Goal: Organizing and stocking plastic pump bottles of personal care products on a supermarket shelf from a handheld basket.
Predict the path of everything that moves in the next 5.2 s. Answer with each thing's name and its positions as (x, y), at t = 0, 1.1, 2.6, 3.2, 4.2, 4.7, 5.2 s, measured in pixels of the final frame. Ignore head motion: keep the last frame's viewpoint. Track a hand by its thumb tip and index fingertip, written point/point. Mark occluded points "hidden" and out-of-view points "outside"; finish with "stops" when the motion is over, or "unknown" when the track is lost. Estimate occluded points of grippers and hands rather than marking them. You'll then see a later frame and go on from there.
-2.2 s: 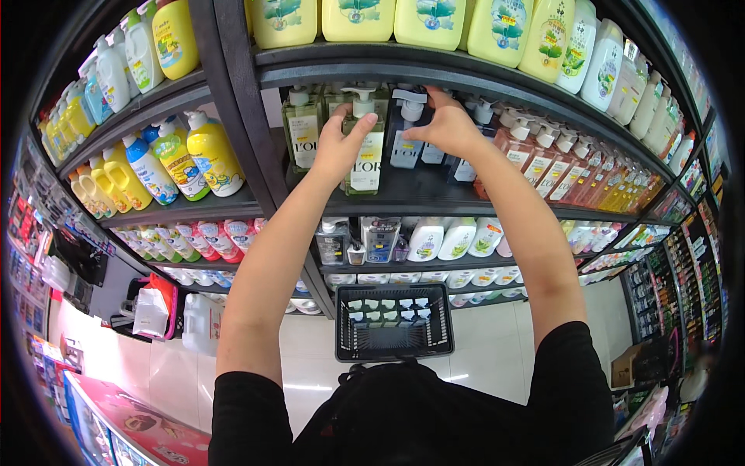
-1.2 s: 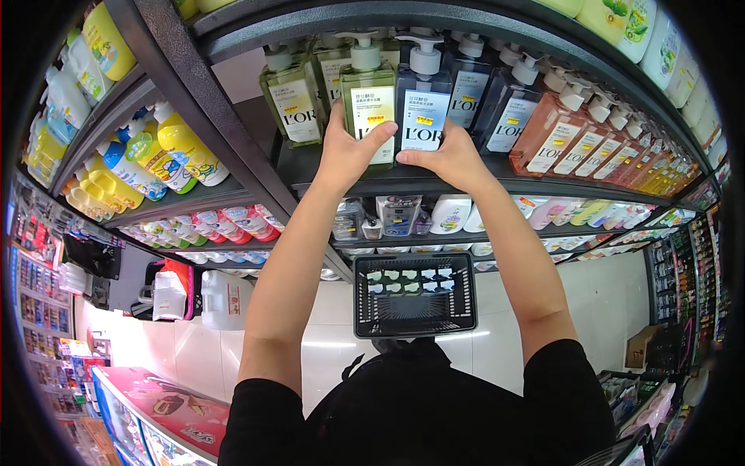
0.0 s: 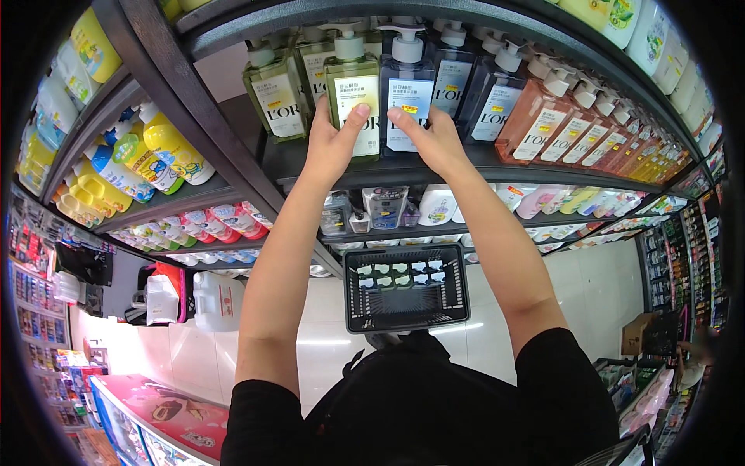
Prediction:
green L'Oreal pump bottle: (354, 104) (356, 106) (398, 255) (370, 304) (363, 301) stops
dark blue L'Oreal pump bottle: (407, 100) (408, 100) (471, 263) (425, 296) (384, 302) stops
left hand: (365, 105)/(350, 95) (370, 109)/(355, 92) (395, 214)/(384, 208) (377, 310)/(372, 295) (369, 302)/(369, 302) (372, 302)/(374, 293) (330, 143)/(276, 107)
right hand: (390, 119)/(403, 112) (402, 112)/(407, 103) (467, 227)/(459, 225) (422, 305)/(423, 288) (385, 306)/(385, 295) (392, 300)/(391, 287) (365, 143)/(360, 125)

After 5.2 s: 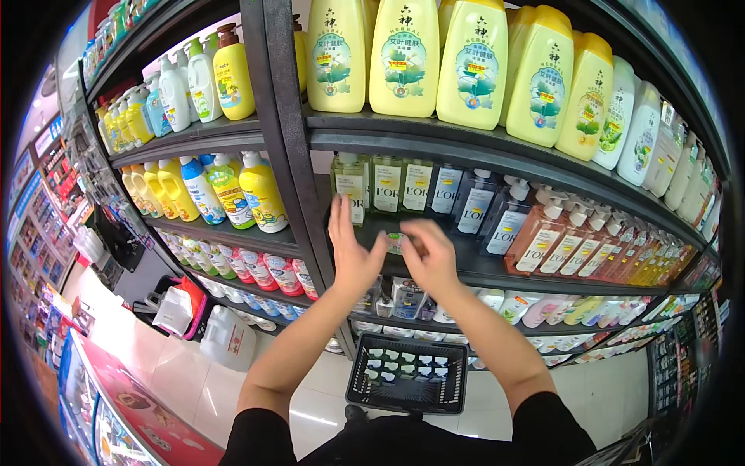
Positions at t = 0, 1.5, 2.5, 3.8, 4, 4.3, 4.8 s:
green L'Oreal pump bottle: (350, 189) (359, 196) (404, 216) (413, 216) stops
green L'Oreal pump bottle: (416, 186) (402, 214) (441, 220) (449, 220) (450, 225) stops
left hand: (380, 236)/(350, 199) (378, 211)/(346, 191) (418, 235)/(403, 207) (406, 213)/(404, 202) (424, 187)/(407, 167) (444, 174)/(427, 163) (421, 193)/(411, 153)
right hand: (405, 242)/(405, 228) (398, 191)/(409, 166) (430, 233)/(435, 216) (464, 210)/(446, 209) (455, 189)/(463, 171) (441, 180)/(457, 158) (444, 197)/(456, 166)

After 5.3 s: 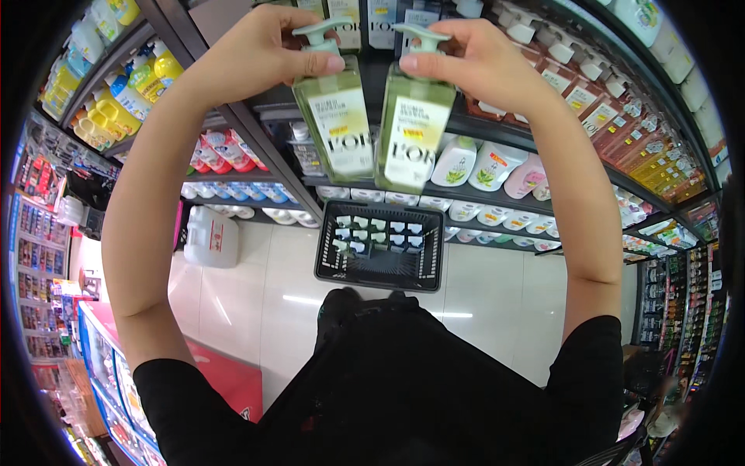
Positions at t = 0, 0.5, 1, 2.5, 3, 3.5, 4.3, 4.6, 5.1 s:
green L'Oreal pump bottle: (335, 116) (361, 239) (380, 252) stops
green L'Oreal pump bottle: (413, 126) (400, 247) (400, 261) (394, 251) stops
green L'Oreal pump bottle: hidden hidden hidden (263, 23) (287, 32) (290, 35) (301, 48) (305, 64) (372, 222)
green L'Oreal pump bottle: hidden hidden hidden (326, 15) (340, 19) (332, 25) (339, 40) (347, 55) (435, 239)
left hand: (336, 74)/(334, 50) (362, 252)/(362, 237) (377, 260)/(380, 251) (283, 10)/(236, 4) (305, 9)/outside (318, 30)/(296, 10) (321, 4)/(311, 10) (322, 14)/(318, 21) (380, 220)/(372, 201)
right hand: (403, 73)/(412, 67) (409, 255)/(416, 244) (401, 268)/(404, 260) (326, 18)/(337, 2) outside (328, 12)/outside (330, 7)/(352, 8) (341, 16)/(363, 23) (432, 232)/(439, 226)

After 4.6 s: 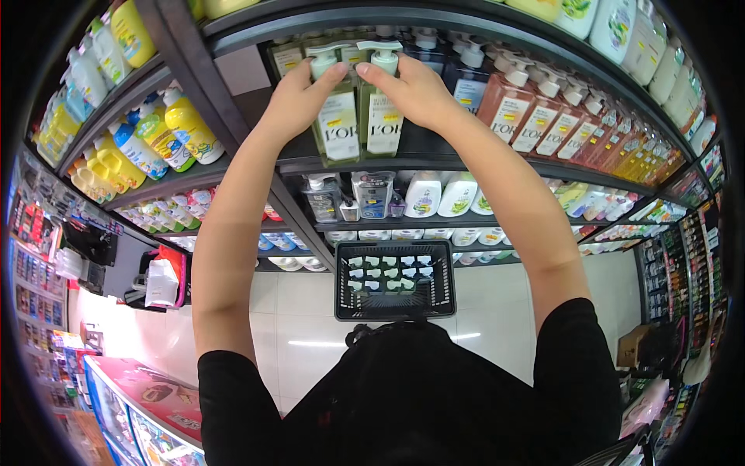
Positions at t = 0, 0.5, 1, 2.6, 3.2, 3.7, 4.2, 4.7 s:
green L'Oreal pump bottle: (335, 116) (382, 269) (411, 303) (416, 291) (428, 284) stops
green L'Oreal pump bottle: (382, 111) (445, 272) (436, 293) stops
green L'Oreal pump bottle: (286, 61) (286, 61) (286, 61) (286, 61) (297, 75) (301, 76) (316, 98) (330, 103)
green L'Oreal pump bottle: hidden hidden hidden (351, 69) (358, 68) (365, 73) (360, 105) (367, 101)
left hand: (345, 66)/(333, 71) (404, 256)/(393, 239) (420, 299)/(418, 283) (419, 284)/(420, 280) (297, 32)/(272, 28) (301, 34)/(274, 27) (314, 41)/(304, 45) (338, 57)/(313, 49)
right hand: (367, 70)/(377, 73) (447, 260)/(451, 253) (434, 289)/(440, 278) (429, 295)/(427, 287) (327, 59)/(334, 40) (317, 27)/(318, 13) (340, 54)/(353, 46) (356, 83)/(377, 53)

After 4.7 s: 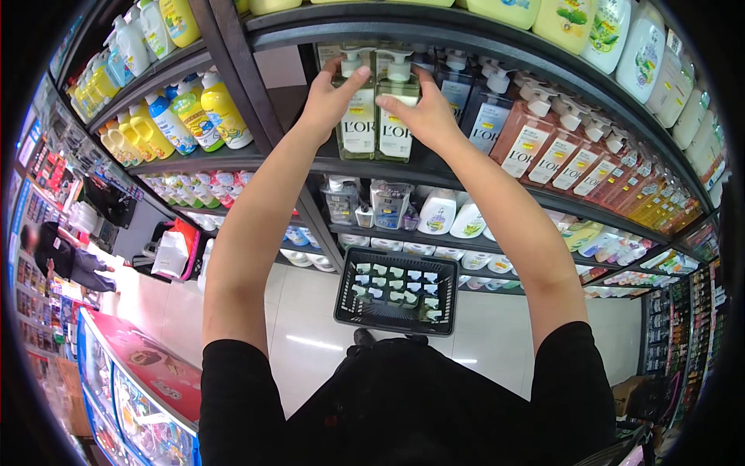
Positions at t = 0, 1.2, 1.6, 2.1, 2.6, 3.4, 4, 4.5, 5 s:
green L'Oreal pump bottle: (356, 113) (387, 264) (391, 285) (386, 300) (357, 288) (363, 312) (360, 309) stops
green L'Oreal pump bottle: (396, 115) (427, 265) (429, 281) (423, 291) (413, 294) (380, 312) (377, 314) (374, 306) (374, 306)
left hand: (368, 71)/(347, 59) (379, 235)/(390, 242) (379, 253)/(395, 259) (392, 272)/(399, 274) (359, 294)/(353, 275) (358, 319)/(362, 309) (360, 311)/(361, 310) (360, 313)/(361, 309) (369, 262)/(369, 256)
right hand: (382, 97)/(407, 71) (415, 270)/(419, 257) (433, 270)/(422, 270) (421, 274)/(419, 269) (409, 301)/(419, 290) (380, 321)/(384, 307) (379, 325)/(383, 310) (385, 319)/(387, 304) (403, 274)/(410, 277)

